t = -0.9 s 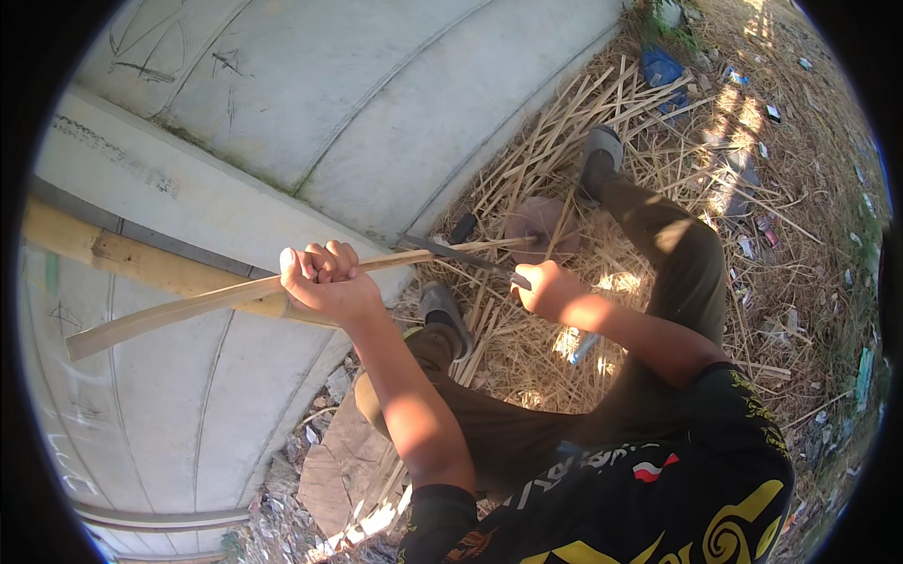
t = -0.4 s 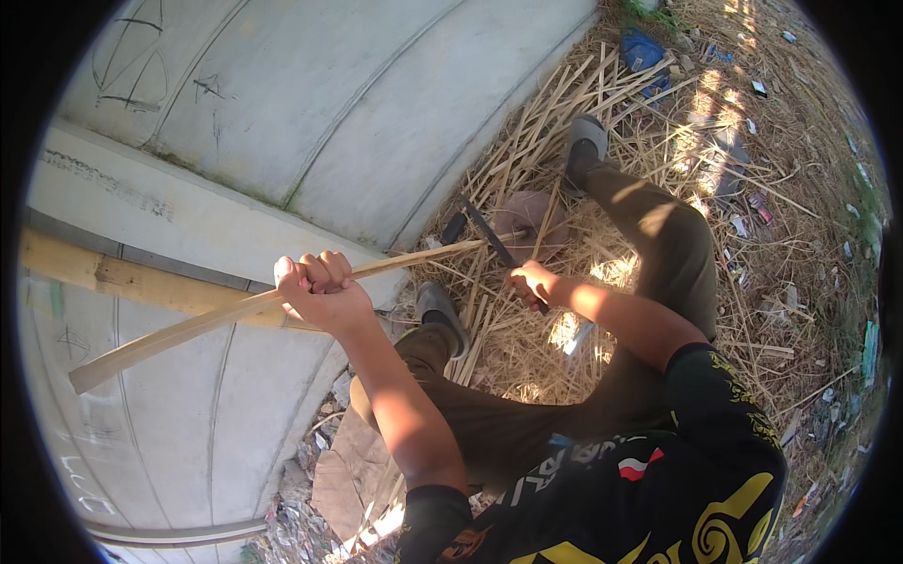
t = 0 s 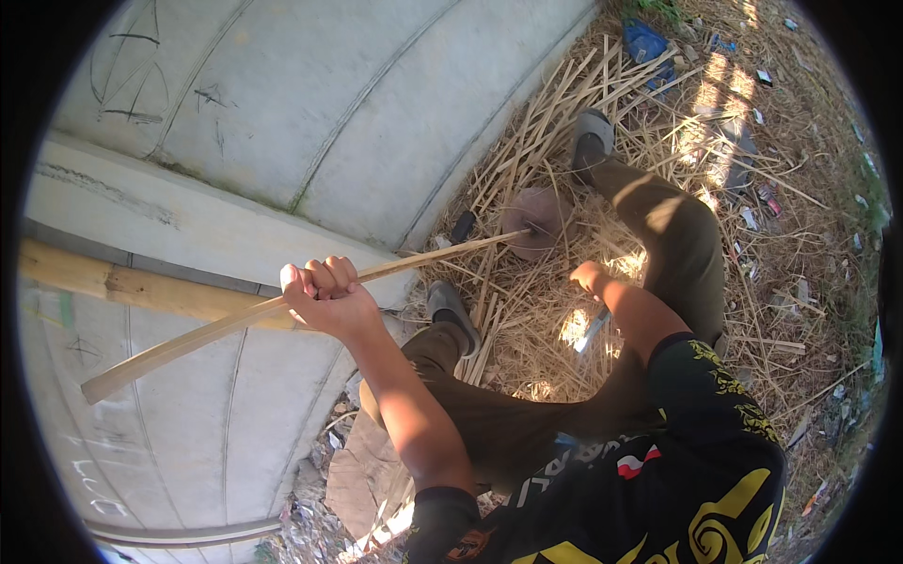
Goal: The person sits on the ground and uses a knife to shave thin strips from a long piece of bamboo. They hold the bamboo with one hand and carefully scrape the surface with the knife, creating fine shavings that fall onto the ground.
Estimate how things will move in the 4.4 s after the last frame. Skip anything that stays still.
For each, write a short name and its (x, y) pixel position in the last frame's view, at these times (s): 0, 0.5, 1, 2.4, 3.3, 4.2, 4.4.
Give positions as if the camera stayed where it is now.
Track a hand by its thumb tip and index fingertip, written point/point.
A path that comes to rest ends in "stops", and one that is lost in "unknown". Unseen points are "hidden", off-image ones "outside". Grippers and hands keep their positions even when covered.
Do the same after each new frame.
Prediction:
dark-bladed knife: (507, 245) (509, 242) (518, 228) (520, 252) (474, 257) (510, 258) hidden
left hand: (286, 271)/(308, 301) (277, 280)/(303, 310) (285, 272)/(306, 300) (276, 259)/(302, 292) (268, 277)/(297, 306) (273, 288)/(295, 313) (277, 289)/(294, 312)
right hand: (565, 282)/(568, 280) (498, 249)/(509, 258) (521, 240)/(530, 247) (539, 268)/(541, 273) (510, 291)/(518, 290) (495, 268)/(506, 276) (541, 281)/(545, 293)

